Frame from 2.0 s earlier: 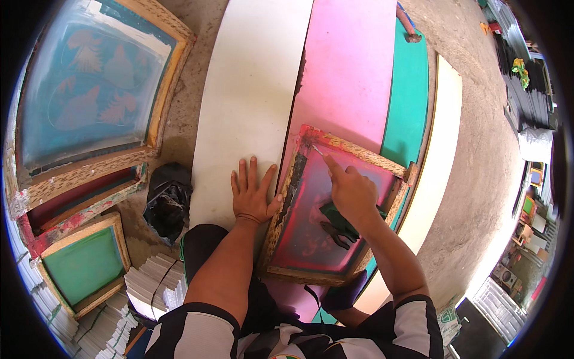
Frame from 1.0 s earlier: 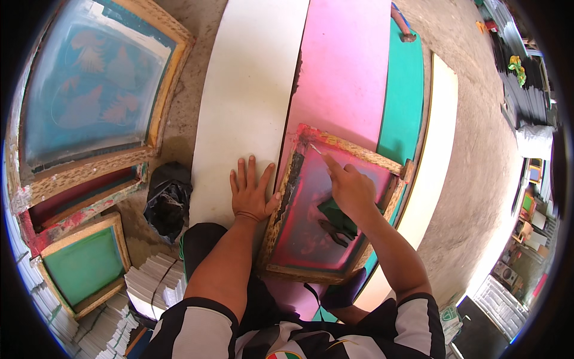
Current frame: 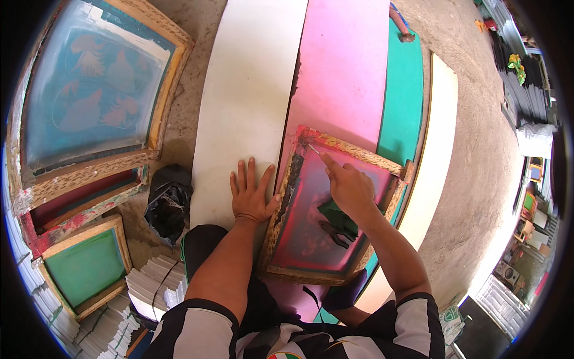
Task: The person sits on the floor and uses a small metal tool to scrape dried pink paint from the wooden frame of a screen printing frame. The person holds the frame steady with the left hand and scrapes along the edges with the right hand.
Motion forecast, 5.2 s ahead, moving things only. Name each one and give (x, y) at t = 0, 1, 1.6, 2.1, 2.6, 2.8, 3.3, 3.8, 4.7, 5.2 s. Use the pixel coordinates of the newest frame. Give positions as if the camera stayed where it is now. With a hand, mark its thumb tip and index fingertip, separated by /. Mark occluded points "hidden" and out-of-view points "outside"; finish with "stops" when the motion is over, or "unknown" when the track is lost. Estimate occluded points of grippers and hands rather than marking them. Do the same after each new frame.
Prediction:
small metal scraping tool with red handle: (320, 154) (319, 155) (317, 153) (317, 151) (323, 161) (322, 169) (317, 165) stops
right hand: (330, 173)/(324, 156) (328, 176)/(320, 151) (327, 169)/(319, 151) (327, 165)/(320, 150) (330, 173)/(327, 158) (330, 184)/(328, 167) (328, 182)/(323, 168) (329, 183)/(324, 169) (325, 176)/(319, 163) (333, 179)/(328, 165)

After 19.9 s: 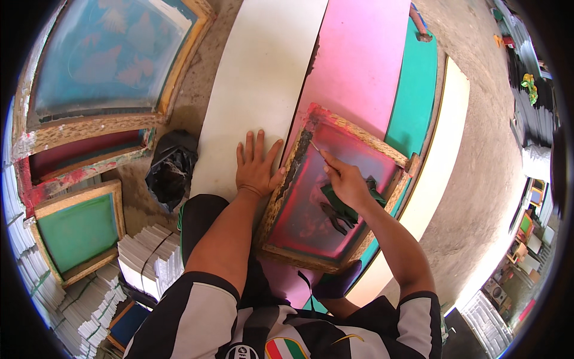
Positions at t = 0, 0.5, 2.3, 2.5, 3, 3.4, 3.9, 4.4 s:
right hand: (329, 169)/(324, 149) (328, 167)/(322, 149) (330, 177)/(324, 155) (329, 181)/(323, 155) (328, 177)/(323, 153) (323, 169)/(318, 152) (327, 176)/(321, 158) (329, 175)/(323, 157)

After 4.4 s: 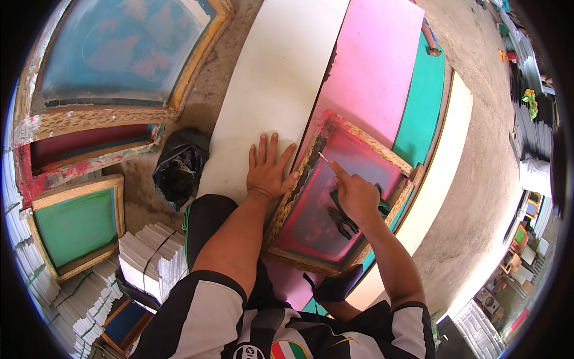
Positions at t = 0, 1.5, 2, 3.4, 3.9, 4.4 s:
right hand: (338, 180)/(333, 163) (329, 172)/(325, 154) (337, 182)/(333, 165) (333, 180)/(327, 160) (333, 179)/(327, 162) (331, 174)/(325, 156)

